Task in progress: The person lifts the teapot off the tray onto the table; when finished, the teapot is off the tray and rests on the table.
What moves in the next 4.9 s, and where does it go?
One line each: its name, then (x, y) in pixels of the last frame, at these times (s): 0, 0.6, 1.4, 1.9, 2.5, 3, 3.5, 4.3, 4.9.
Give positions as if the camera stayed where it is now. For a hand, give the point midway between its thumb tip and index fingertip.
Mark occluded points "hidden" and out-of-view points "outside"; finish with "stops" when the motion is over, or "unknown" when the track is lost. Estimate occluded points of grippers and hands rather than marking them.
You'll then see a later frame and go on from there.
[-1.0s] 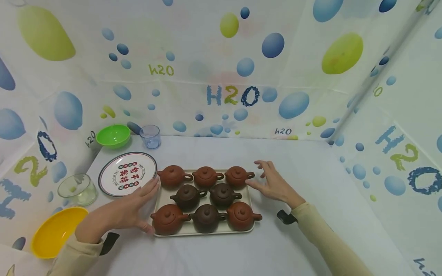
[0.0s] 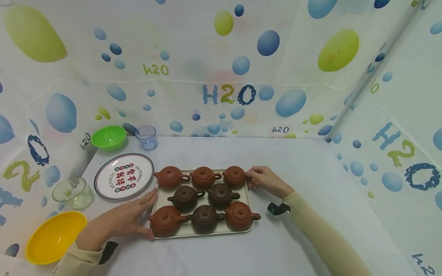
reddish-brown clay teapot: (234, 176) (243, 164) (257, 144) stops
right hand: (241, 177) (249, 167) (260, 148) (261, 145) (262, 146) (265, 154) (254, 169) (228, 201) (227, 200)

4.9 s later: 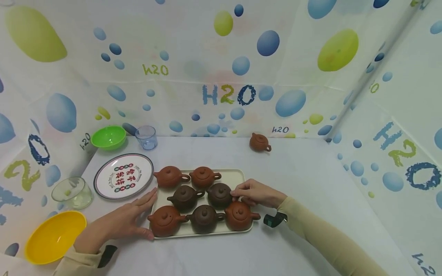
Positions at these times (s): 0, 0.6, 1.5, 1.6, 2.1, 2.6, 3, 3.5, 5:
dark brown clay teapot: (220, 195) (227, 187) (256, 183) (259, 182) (272, 172) (284, 159) (282, 147) (277, 141) (278, 142)
right hand: (227, 198) (235, 192) (262, 190) (265, 189) (276, 180) (285, 165) (281, 152) (275, 147) (268, 168)

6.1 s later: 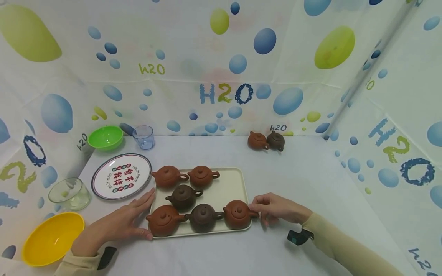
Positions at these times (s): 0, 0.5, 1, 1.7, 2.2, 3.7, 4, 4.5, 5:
reddish-brown clay teapot: (238, 214) (237, 215) (237, 215) (238, 209) (247, 201) (292, 169) (299, 162) (301, 153) (297, 144)
right hand: (246, 210) (246, 220) (248, 221) (250, 215) (257, 208) (294, 177) (298, 170) (299, 158) (294, 147)

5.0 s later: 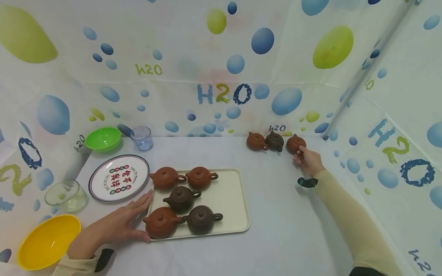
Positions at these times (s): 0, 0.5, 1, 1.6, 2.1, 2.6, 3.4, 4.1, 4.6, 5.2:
reddish-brown clay teapot: (199, 178) (199, 178) (199, 178) (199, 178) (199, 178) (199, 178) (203, 178) (224, 176) (246, 172) (271, 172)
right hand: (293, 148) (291, 146) (294, 150) (265, 162) (235, 163) (207, 176) (210, 178) (231, 178) (252, 174) (276, 176)

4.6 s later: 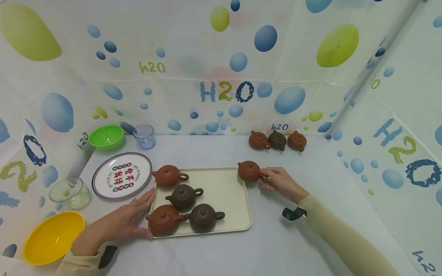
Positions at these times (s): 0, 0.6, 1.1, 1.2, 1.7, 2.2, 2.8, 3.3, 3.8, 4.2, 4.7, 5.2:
reddish-brown clay teapot: (249, 171) (274, 171) (298, 167) (303, 165) (318, 158) (320, 148) (318, 142) stops
right hand: (254, 173) (279, 175) (301, 172) (306, 170) (320, 163) (317, 152) (316, 147) (322, 152) (300, 160) (274, 166) (254, 178) (220, 206)

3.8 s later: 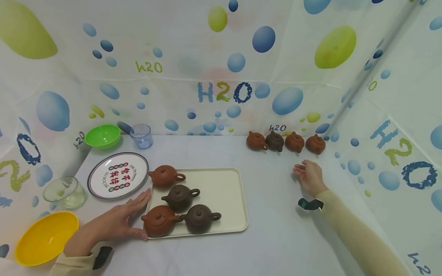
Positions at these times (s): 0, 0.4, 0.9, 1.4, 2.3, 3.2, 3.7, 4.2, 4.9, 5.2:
dark brown clay teapot: (198, 219) (198, 219) (198, 219) (198, 219) (199, 218) (220, 204) (239, 188) (249, 174) (251, 157) (251, 156)
right hand: (298, 161) (272, 167) (251, 179) (217, 207) (209, 220) (230, 207) (247, 193) (257, 179) (256, 160) (255, 158)

